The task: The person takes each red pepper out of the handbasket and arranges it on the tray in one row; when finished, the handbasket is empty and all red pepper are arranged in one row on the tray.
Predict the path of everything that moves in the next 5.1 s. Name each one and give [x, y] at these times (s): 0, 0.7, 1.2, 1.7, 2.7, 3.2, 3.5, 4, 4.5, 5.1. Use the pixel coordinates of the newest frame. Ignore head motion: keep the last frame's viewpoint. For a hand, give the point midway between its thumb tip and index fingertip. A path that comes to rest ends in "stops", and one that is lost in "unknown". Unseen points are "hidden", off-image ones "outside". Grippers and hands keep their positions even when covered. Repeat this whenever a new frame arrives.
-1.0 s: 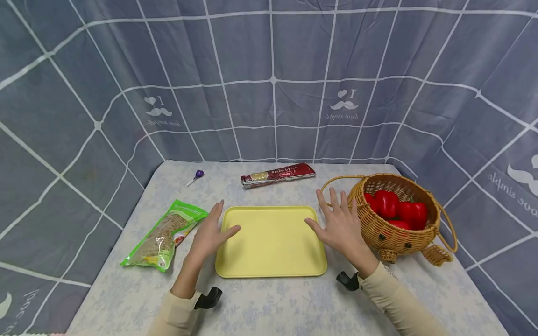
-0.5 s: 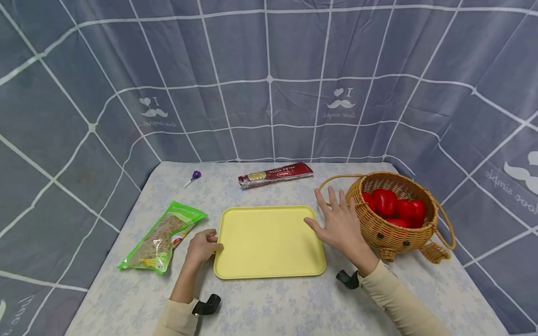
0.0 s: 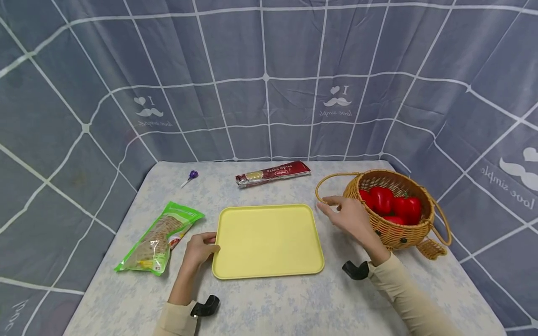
red bell pepper: [408, 209] [408, 209] [408, 209] hidden hidden [398, 198] [401, 197] [399, 195] [390, 179] [343, 172]
right hand: [319, 200] [380, 193] [392, 198] unknown

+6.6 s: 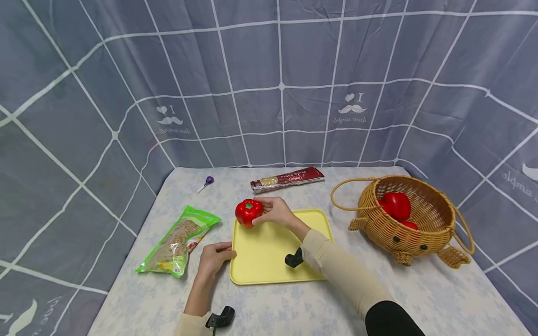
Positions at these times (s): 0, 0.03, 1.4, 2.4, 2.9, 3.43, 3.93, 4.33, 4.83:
red bell pepper: [398, 206] [398, 206] [398, 206] [398, 206] [398, 206] [398, 206] [402, 208] [401, 206] [401, 195]
right hand: [250, 210] [250, 211] [255, 209] [382, 179] [400, 193] [393, 193] [393, 200] [395, 199] [398, 189]

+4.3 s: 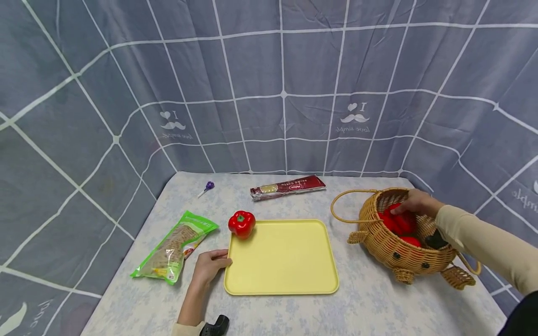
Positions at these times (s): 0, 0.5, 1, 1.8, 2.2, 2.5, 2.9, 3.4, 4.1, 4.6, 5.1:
red bell pepper: [402, 219] [402, 208] [394, 194] [348, 192] [313, 200] [293, 209] [278, 215] [271, 222] stops
right hand: [397, 211] [400, 201] [401, 182] [355, 184] [320, 193] [298, 202] [281, 210] [274, 217] [273, 218] [285, 214] [330, 204]

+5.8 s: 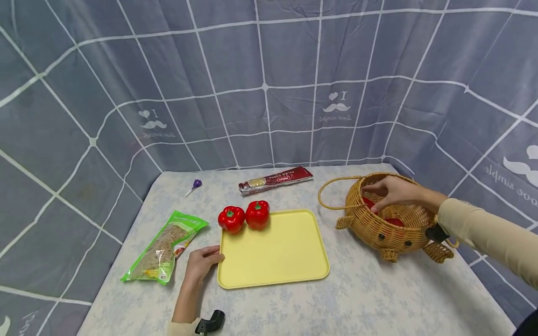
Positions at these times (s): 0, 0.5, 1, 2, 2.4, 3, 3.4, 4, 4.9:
red bell pepper: [369, 203] [369, 203] [369, 203] [370, 204] [371, 204] [377, 201] [383, 184] [355, 180] [291, 206]
right hand: [365, 200] [368, 213] unknown

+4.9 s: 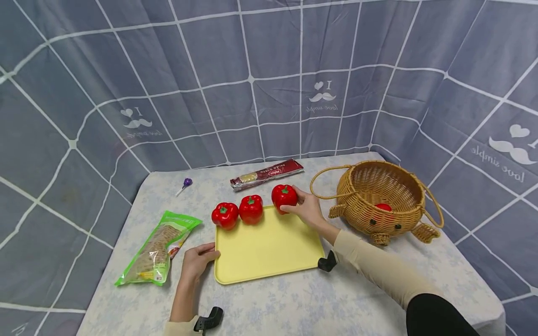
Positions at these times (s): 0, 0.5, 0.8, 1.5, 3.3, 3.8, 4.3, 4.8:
red bell pepper: [284, 198] [276, 204] stops
red bell pepper: [382, 207] [382, 207] [382, 207] [382, 207] [383, 206] [374, 202] [369, 198] [371, 199]
right hand: [285, 195] [276, 202] [278, 205] [287, 206] [373, 214] [368, 210] [363, 206] [370, 206]

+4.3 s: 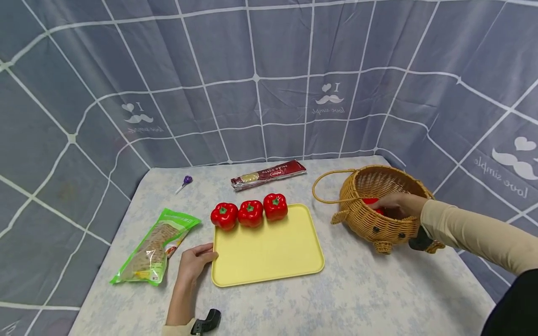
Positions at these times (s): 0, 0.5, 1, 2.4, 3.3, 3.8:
red bell pepper: [373, 204] [375, 205] [376, 202] [324, 196] [297, 205] [295, 208]
right hand: [367, 212] [374, 212] [376, 203] [330, 196] [301, 205] [299, 208]

